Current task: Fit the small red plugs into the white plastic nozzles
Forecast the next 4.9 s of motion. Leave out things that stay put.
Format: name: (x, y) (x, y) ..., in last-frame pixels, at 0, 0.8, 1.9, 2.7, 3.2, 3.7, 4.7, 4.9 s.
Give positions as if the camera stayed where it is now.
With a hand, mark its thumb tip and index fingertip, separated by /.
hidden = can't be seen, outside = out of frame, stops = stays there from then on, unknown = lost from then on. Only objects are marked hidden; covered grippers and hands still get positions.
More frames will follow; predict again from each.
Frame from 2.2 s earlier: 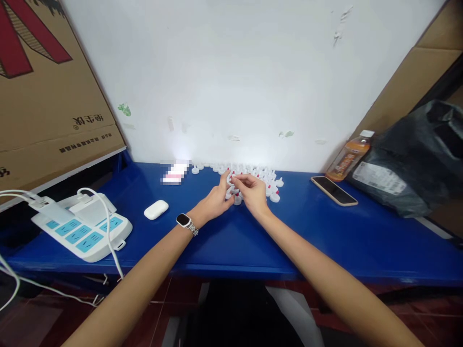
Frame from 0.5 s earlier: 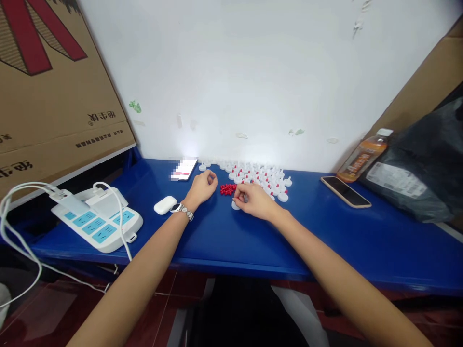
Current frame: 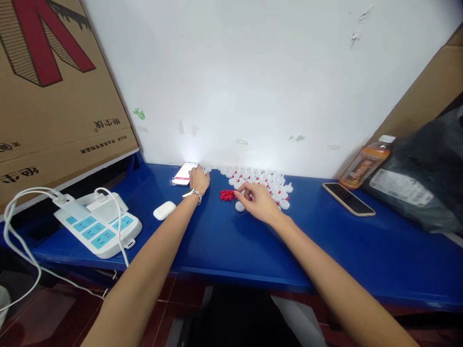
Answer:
white plastic nozzle: (209, 177) (219, 181) (224, 190) (230, 197) (229, 194) (228, 195) (239, 204) (239, 204)
left hand: (207, 173)/(204, 170) (221, 182)/(225, 184) (233, 193)/(233, 188) (237, 200)/(235, 192) (238, 195)/(235, 184) (233, 203)/(236, 183) (213, 168)/(210, 164) (214, 170)/(214, 172)
right hand: (236, 193)/(237, 197) (239, 192)/(237, 194) (235, 190)/(235, 193) (233, 188)/(237, 190) (235, 181)/(238, 193) (232, 189)/(236, 190) (238, 189)/(238, 196) (239, 187)/(240, 194)

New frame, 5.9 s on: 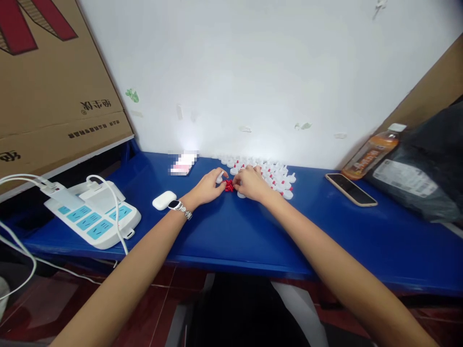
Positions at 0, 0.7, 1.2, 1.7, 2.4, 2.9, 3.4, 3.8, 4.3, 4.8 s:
white plastic nozzle: (219, 179) (215, 182) (216, 186) (218, 186) (228, 185) (228, 181) (231, 189) (240, 194) stops
left hand: (226, 184)/(228, 179) (219, 190)/(223, 185) (223, 195)/(220, 192) (228, 191)/(222, 189) (237, 188)/(238, 177) (238, 183)/(236, 166) (216, 179)/(224, 171) (212, 172)/(213, 170) (216, 154)/(214, 153) (219, 158)/(215, 160)
right hand: (235, 184)/(235, 187) (231, 190)/(234, 192) (231, 190)/(234, 193) (235, 182)/(234, 183) (234, 179)/(236, 179) (235, 171)/(237, 182) (234, 185)/(235, 187) (239, 189)/(239, 187) (234, 179)/(235, 184) (238, 181)/(238, 185)

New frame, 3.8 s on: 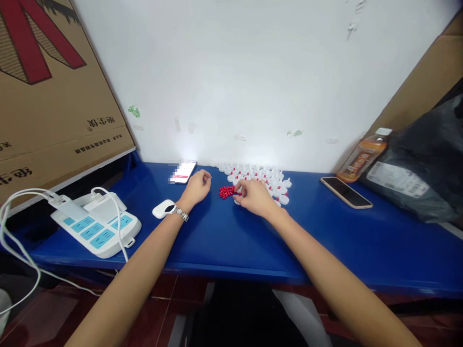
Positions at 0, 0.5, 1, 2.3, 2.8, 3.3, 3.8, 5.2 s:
white plastic nozzle: hidden hidden (216, 171) (225, 190) (227, 193) (227, 192) (224, 190) (226, 201)
left hand: (210, 180)/(212, 178) (214, 163)/(212, 161) (217, 167)/(214, 168) (230, 195)/(233, 190) (230, 199)/(234, 192) (231, 199)/(236, 179) (216, 197)/(223, 183) (215, 175)/(213, 184)
right hand: (237, 196)/(236, 194) (231, 186)/(232, 191) (235, 188)/(236, 192) (233, 181)/(234, 183) (230, 182)/(232, 187) (229, 185)/(235, 193) (227, 195)/(228, 198) (232, 196)/(230, 199)

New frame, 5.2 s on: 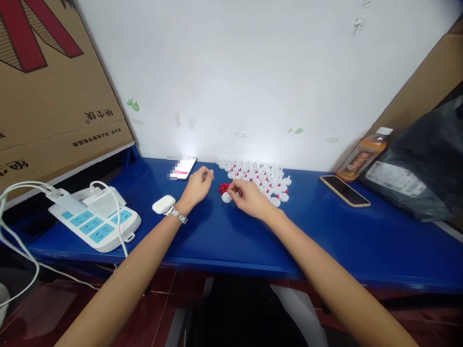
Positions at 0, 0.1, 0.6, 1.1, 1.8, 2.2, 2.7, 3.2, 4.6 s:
white plastic nozzle: (226, 197) (232, 201) (240, 197) (240, 197) (240, 197) (240, 197) (240, 197) (240, 197) hidden
white plastic nozzle: (221, 165) (221, 165) (227, 163) (223, 176) (217, 182) (218, 183) (219, 183) (225, 188) (231, 199)
left hand: (215, 172)/(213, 180) (214, 173)/(211, 179) (229, 164)/(230, 164) (225, 170)/(220, 173) (225, 184)/(226, 181) (224, 185)/(226, 179) (226, 186)/(227, 175) (230, 193)/(236, 176) (213, 186)/(220, 181)
right hand: (232, 192)/(230, 195) (234, 194)/(232, 198) (239, 184)/(239, 184) (237, 185)/(237, 187) (234, 188)/(235, 192) (232, 188)/(233, 191) (234, 179)/(233, 179) (230, 182)/(231, 184) (232, 195)/(230, 199)

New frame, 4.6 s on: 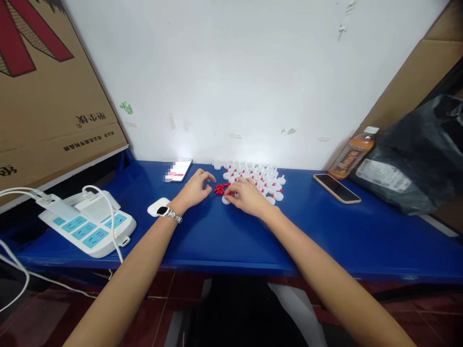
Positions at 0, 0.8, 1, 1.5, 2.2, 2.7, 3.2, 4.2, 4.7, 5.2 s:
white plastic nozzle: (217, 166) (218, 164) (216, 166) (209, 175) (212, 180) (210, 180) (210, 182) (212, 184) (214, 194) (212, 193)
left hand: (208, 187)/(215, 182) (221, 167)/(217, 164) (219, 168)/(216, 166) (212, 176)/(216, 175) (214, 183)/(220, 172) (212, 184)/(219, 174) (213, 185)/(220, 176) (216, 188)/(223, 182) (229, 211)/(217, 204) (226, 203)/(222, 201)
right hand: (227, 196)/(225, 199) (235, 179)/(235, 185) (234, 181)/(234, 187) (227, 190)/(226, 190) (230, 191)/(232, 192) (224, 191)/(226, 192) (224, 190)/(225, 192) (226, 183)/(227, 187) stops

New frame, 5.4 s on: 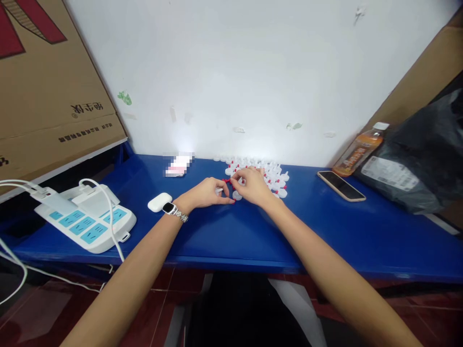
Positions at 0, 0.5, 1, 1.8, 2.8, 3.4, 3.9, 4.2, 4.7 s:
white plastic nozzle: (219, 190) (220, 187) (221, 185) (221, 183) (227, 184) (228, 184) (228, 183) stops
left hand: (235, 203)/(227, 199) (239, 202)/(236, 200) (232, 189)/(232, 189) (232, 183)/(232, 181) (241, 190)/(234, 165) (243, 189)/(234, 165) (241, 192)/(234, 165) (226, 170)/(235, 172) (230, 177)/(232, 171)
right hand: (233, 179)/(233, 184) (242, 181)/(242, 188) (237, 183)/(239, 189) (235, 179)/(236, 182) (234, 175)/(234, 177) (233, 174)/(233, 176) (233, 176)/(232, 180) (239, 172)/(234, 180) (238, 174)/(234, 182)

